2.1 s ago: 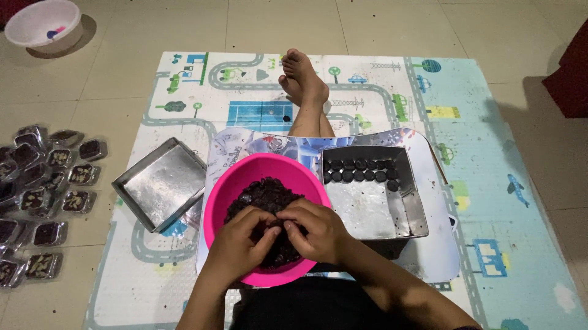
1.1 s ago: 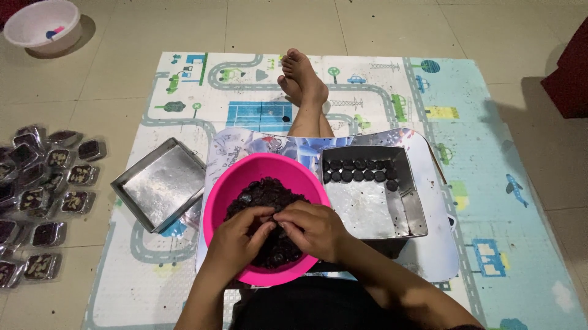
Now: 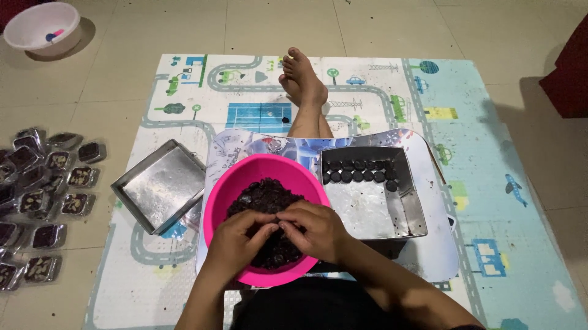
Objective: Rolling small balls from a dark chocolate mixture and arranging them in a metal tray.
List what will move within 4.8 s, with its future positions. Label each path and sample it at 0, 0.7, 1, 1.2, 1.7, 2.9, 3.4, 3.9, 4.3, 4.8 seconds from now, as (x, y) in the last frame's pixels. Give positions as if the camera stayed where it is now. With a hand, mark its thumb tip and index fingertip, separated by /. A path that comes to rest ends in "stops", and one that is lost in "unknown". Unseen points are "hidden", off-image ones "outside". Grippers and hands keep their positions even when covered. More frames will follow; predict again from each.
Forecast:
left hand: (273, 230)/(271, 221) (273, 229)/(265, 197) (279, 241)/(273, 211) (278, 238)/(273, 213) (278, 237)/(274, 214) (269, 230)/(273, 218) (272, 241)/(272, 229) (278, 244)/(281, 230) (281, 243)/(284, 228) (284, 245)/(284, 233)
right hand: (285, 226)/(281, 218) (285, 229)/(278, 218) (351, 183)/(352, 172) (387, 184)/(384, 174) (377, 192)/(374, 179) (364, 197)/(366, 185) (292, 253)/(286, 216) (286, 254)/(287, 229) (287, 239)/(285, 232) (285, 241)/(286, 231)

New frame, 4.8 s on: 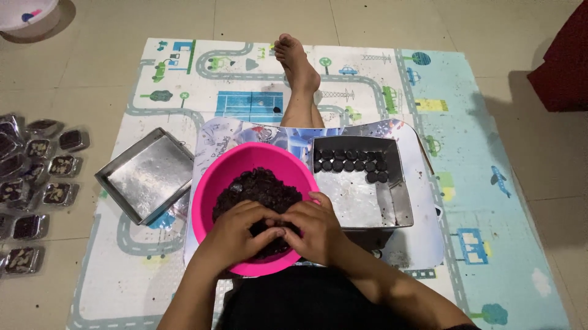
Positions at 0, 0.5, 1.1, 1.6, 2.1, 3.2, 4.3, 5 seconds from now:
small dark chocolate ball: (278, 225) (282, 226) (278, 224) hidden hidden hidden (277, 208) (277, 211)
left hand: (279, 233)/(279, 222) (278, 234)/(278, 224) (276, 233)/(277, 223) (270, 221)/(277, 207) (274, 228)/(278, 203) (277, 236)/(277, 217) (272, 219)/(270, 207) (273, 220)/(275, 213)
right hand: (280, 230)/(281, 220) (284, 233)/(283, 226) (285, 232)/(283, 228) (281, 230)/(275, 216) (289, 220)/(276, 206) (285, 233)/(278, 214) (286, 220)/(284, 201) (285, 215)/(281, 203)

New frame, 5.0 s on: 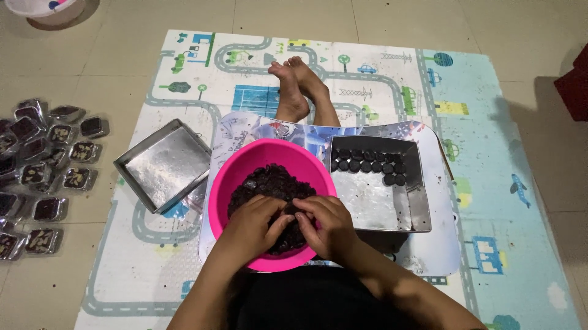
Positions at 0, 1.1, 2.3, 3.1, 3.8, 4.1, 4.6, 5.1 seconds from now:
small dark chocolate ball: (290, 209) (378, 182) stops
left hand: (286, 217)/(288, 211) (285, 225)/(285, 213) (273, 222)/(271, 207) (274, 249)/(280, 233) (293, 228)/(297, 216) (290, 227)/(298, 210) (298, 230)/(300, 221) (293, 225)/(297, 222)
right hand: (298, 213)/(294, 201) (383, 185)/(380, 175) (439, 187)/(450, 182) (455, 197)/(464, 187) (298, 230)/(294, 218) (301, 227)/(295, 209) stops

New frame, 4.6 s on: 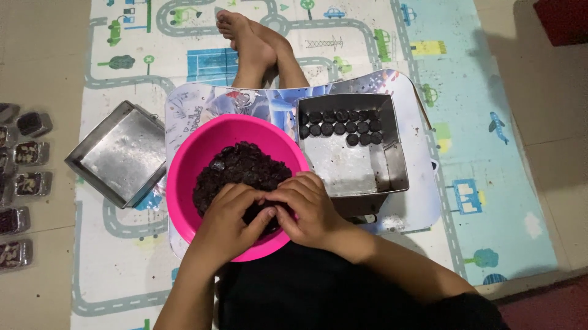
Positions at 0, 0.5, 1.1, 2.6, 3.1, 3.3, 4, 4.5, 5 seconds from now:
left hand: (269, 210)/(271, 200) (262, 206)/(266, 202) (264, 213)/(259, 205) (267, 213)/(269, 194) (267, 214)/(268, 189) (265, 211)/(270, 186) (264, 207)/(266, 189) (264, 208)/(266, 197) (266, 209)/(268, 205)

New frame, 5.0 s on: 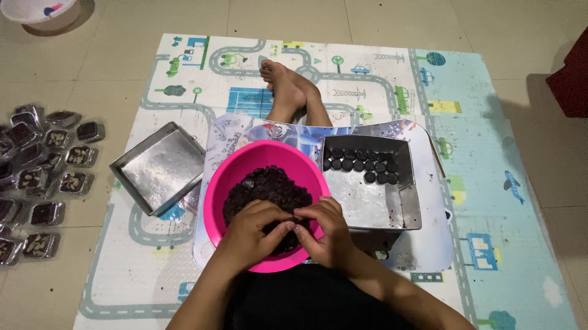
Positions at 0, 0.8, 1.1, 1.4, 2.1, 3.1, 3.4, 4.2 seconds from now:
right hand: (295, 226)/(295, 213) (295, 230)/(296, 225) (294, 237)/(291, 222) (294, 233)/(293, 230) (295, 236)/(296, 231) (297, 231)/(294, 224) (302, 227)/(296, 222) (302, 228)/(300, 207)

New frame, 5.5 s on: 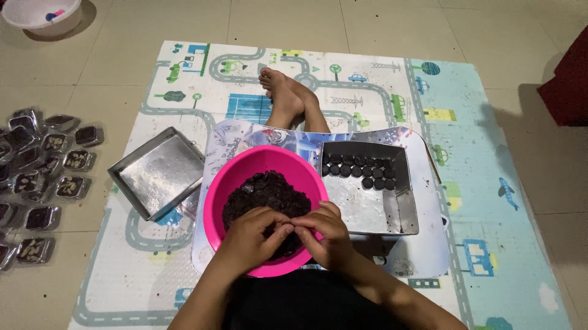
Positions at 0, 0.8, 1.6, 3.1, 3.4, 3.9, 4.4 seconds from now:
small dark chocolate ball: (293, 225) (352, 178) (355, 182) stops
left hand: (288, 232)/(287, 227) (284, 238)/(285, 221) (283, 233)/(278, 208) (273, 242)/(265, 213) (273, 242)/(268, 221) stops
right hand: (297, 232)/(294, 225) (357, 187)/(356, 174) (356, 194)/(357, 178) (286, 244)/(284, 234) (286, 245)/(280, 230) (291, 243)/(289, 236) (289, 246)/(293, 242)

